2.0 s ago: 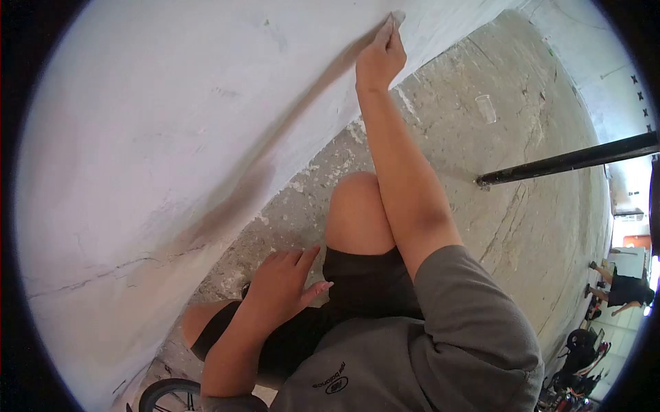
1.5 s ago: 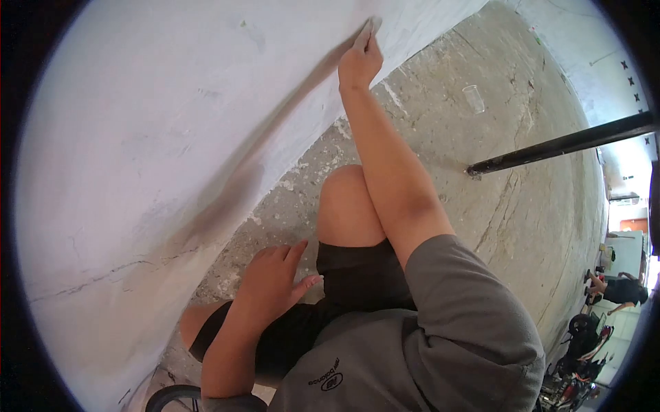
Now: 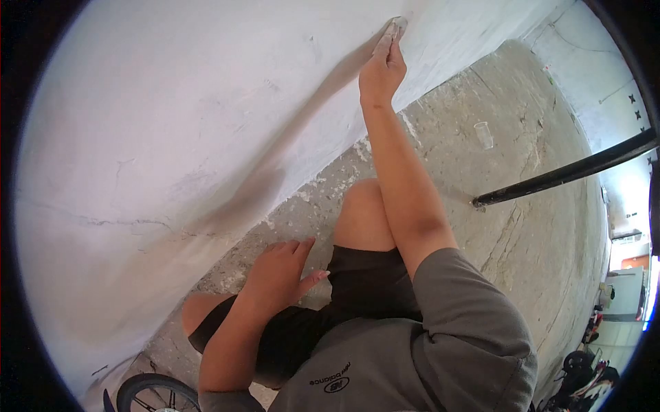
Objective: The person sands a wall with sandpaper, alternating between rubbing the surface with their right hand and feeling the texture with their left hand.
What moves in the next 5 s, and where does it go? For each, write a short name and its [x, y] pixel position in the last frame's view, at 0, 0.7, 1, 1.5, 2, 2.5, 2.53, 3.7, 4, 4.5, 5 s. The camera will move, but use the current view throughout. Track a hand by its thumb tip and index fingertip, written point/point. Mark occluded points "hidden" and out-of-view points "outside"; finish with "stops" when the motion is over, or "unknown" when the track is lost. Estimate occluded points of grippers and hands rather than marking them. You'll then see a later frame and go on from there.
round grey sandpaper disc: [397, 27] [400, 25] [392, 34] [382, 35] [401, 28] [399, 31] [397, 31] [385, 33] [394, 29] [407, 30] [399, 41]
left hand: [321, 275]/[310, 240] [322, 271]/[310, 235] [325, 275]/[313, 240] [328, 277]/[315, 242] [319, 272]/[308, 234] [314, 271]/[302, 232] [314, 271]/[303, 233] [312, 264]/[297, 239] [312, 260]/[303, 234] [318, 257]/[300, 230] [318, 261]/[302, 232]
right hand: [387, 36]/[390, 25] [388, 35]/[395, 25] [382, 46]/[385, 32] [367, 46]/[376, 34] [388, 36]/[393, 27] [382, 41]/[390, 33] [381, 42]/[389, 33] [371, 44]/[376, 33] [381, 38]/[387, 28] [394, 40]/[402, 31] [388, 47]/[390, 38]

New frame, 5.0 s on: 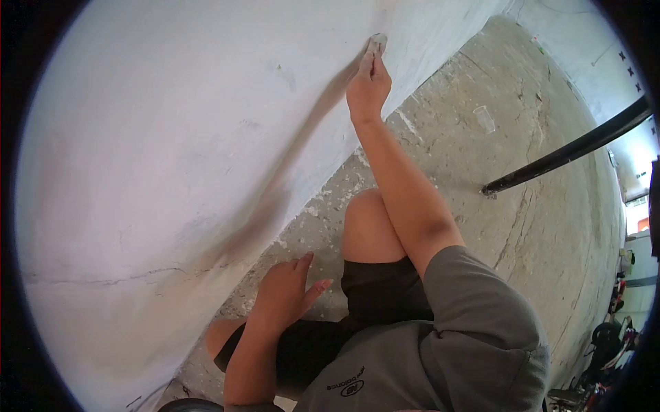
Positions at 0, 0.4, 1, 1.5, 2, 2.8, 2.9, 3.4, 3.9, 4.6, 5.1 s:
round grey sandpaper disc: [377, 43] [371, 38] [360, 39] [256, 62] [248, 73] [247, 75] [329, 25] [306, 45] [299, 39] [271, 52] [304, 42]
left hand: [328, 284]/[309, 256] [332, 290]/[316, 259] [340, 289]/[324, 257] [346, 297]/[330, 263] [333, 288]/[315, 255] [337, 290]/[325, 255] [341, 294]/[325, 260] unknown
right hand: [367, 53]/[368, 41] [361, 44]/[361, 37] [347, 52]/[351, 40] [271, 84]/[259, 62] [246, 108]/[234, 93] [256, 106]/[234, 87] [320, 57]/[319, 29] [299, 73]/[296, 45] [286, 74]/[288, 43] [265, 93]/[258, 61] [297, 73]/[294, 45]

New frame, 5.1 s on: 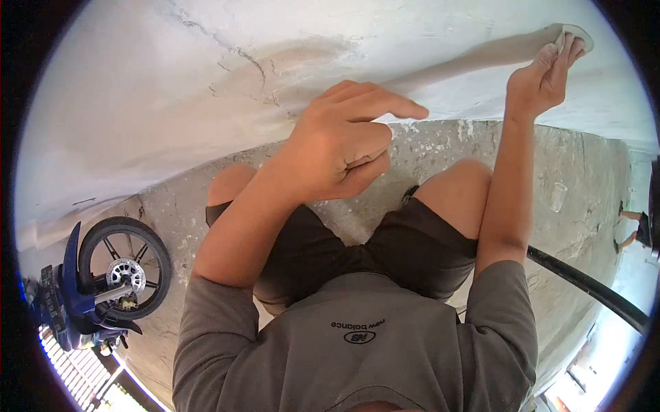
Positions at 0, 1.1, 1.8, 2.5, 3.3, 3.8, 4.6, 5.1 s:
round grey sandpaper disc: [574, 41] [575, 48] [570, 34] [570, 47] [568, 46] [576, 60] [575, 62] [584, 58]
left hand: [379, 139]/[347, 150] [390, 136]/[408, 134] [399, 166]/[423, 147] [404, 172]/[427, 140] [395, 166]/[416, 157] [390, 170]/[412, 164] [393, 167]/[397, 162] [393, 166]/[396, 162]
right hand: [552, 47]/[563, 31] [552, 50]/[568, 41] [556, 40]/[571, 29] [552, 46]/[575, 40] [548, 49]/[568, 38] [558, 55]/[576, 50] [557, 55]/[575, 52] [569, 63]/[580, 50]

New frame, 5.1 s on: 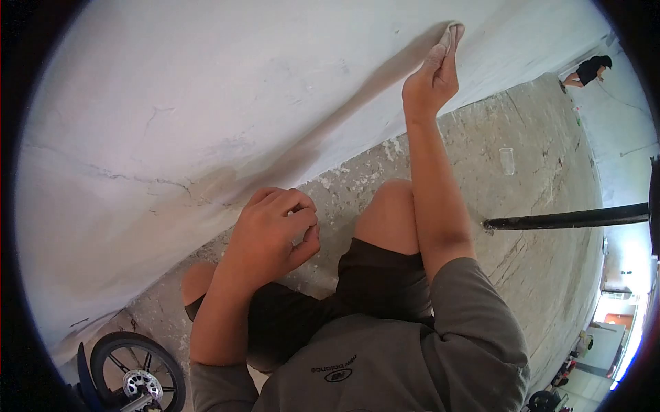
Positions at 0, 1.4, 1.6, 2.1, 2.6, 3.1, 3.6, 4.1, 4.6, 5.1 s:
round grey sandpaper disc: [453, 32] [421, 24] [407, 30] [297, 73] [273, 87] [273, 86] [301, 60] [370, 22] [349, 41] [382, 22]
left hand: [308, 228]/[306, 226] [307, 227]/[306, 222] [308, 231]/[307, 226] [301, 230]/[295, 225] [313, 238]/[305, 227] [323, 236]/[314, 227] [318, 236]/[307, 232] [324, 241]/[315, 231] [308, 238]/[297, 229] [326, 246]/[303, 234]
right hand: [439, 47]/[447, 26] [401, 45]/[410, 17] [386, 52]/[394, 22] [297, 95]/[279, 72] [266, 128]/[239, 116] [268, 126]/[245, 111] [295, 90]/[270, 74] [338, 55]/[344, 21] [321, 71]/[318, 40] [361, 47]/[367, 16]

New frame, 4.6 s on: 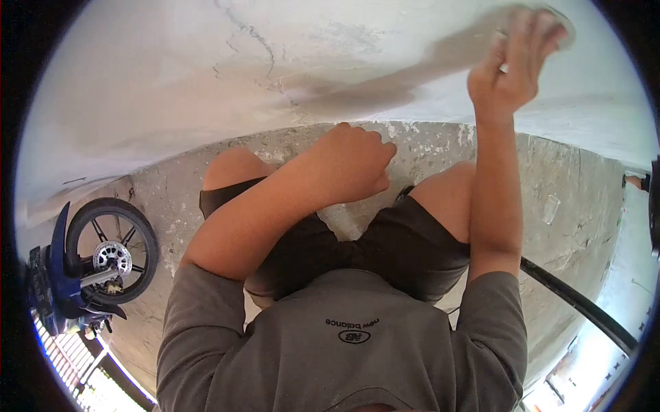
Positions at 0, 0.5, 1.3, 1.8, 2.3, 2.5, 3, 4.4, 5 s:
round grey sandpaper disc: [542, 29] [569, 37] [593, 56] [556, 34] [601, 42] [549, 21] [593, 31] [564, 38] hidden
left hand: [380, 176]/[371, 162] [390, 194]/[372, 170] [393, 200]/[369, 171] [392, 201]/[370, 171] [394, 196]/[375, 164] [390, 194]/[371, 161] [394, 196]/[377, 161] [389, 190]/[386, 149] [389, 182]/[389, 143]
right hand: [499, 31]/[517, 7] [539, 39]/[559, 23] [569, 53]/[585, 39] [515, 32]/[525, 7] [570, 33]/[592, 25] [516, 30]/[535, 6] unknown

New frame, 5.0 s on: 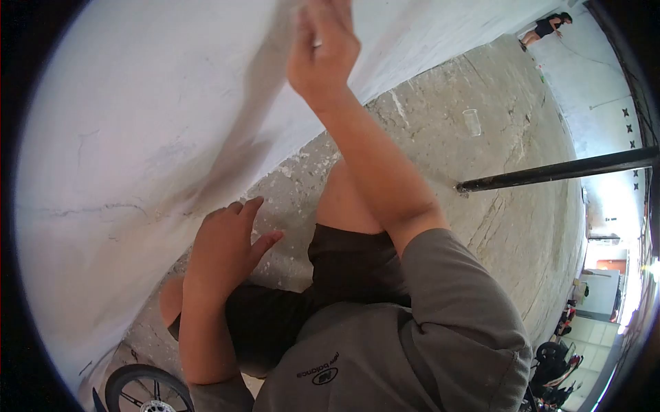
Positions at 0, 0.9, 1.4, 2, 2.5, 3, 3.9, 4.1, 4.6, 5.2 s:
round grey sandpaper disc: hidden hidden hidden outside outside outside [269, 17] outside [260, 15] outside
left hand: [273, 235]/[256, 204] [294, 242]/[268, 226] unknown
right hand: [294, 13]/outside [260, 39]/[253, 7] [301, 18]/outside [319, 5]/outside [279, 24]/outside [291, 19]/outside [255, 46]/[248, 15] [268, 4]/outside [245, 53]/[236, 24] [278, 11]/outside

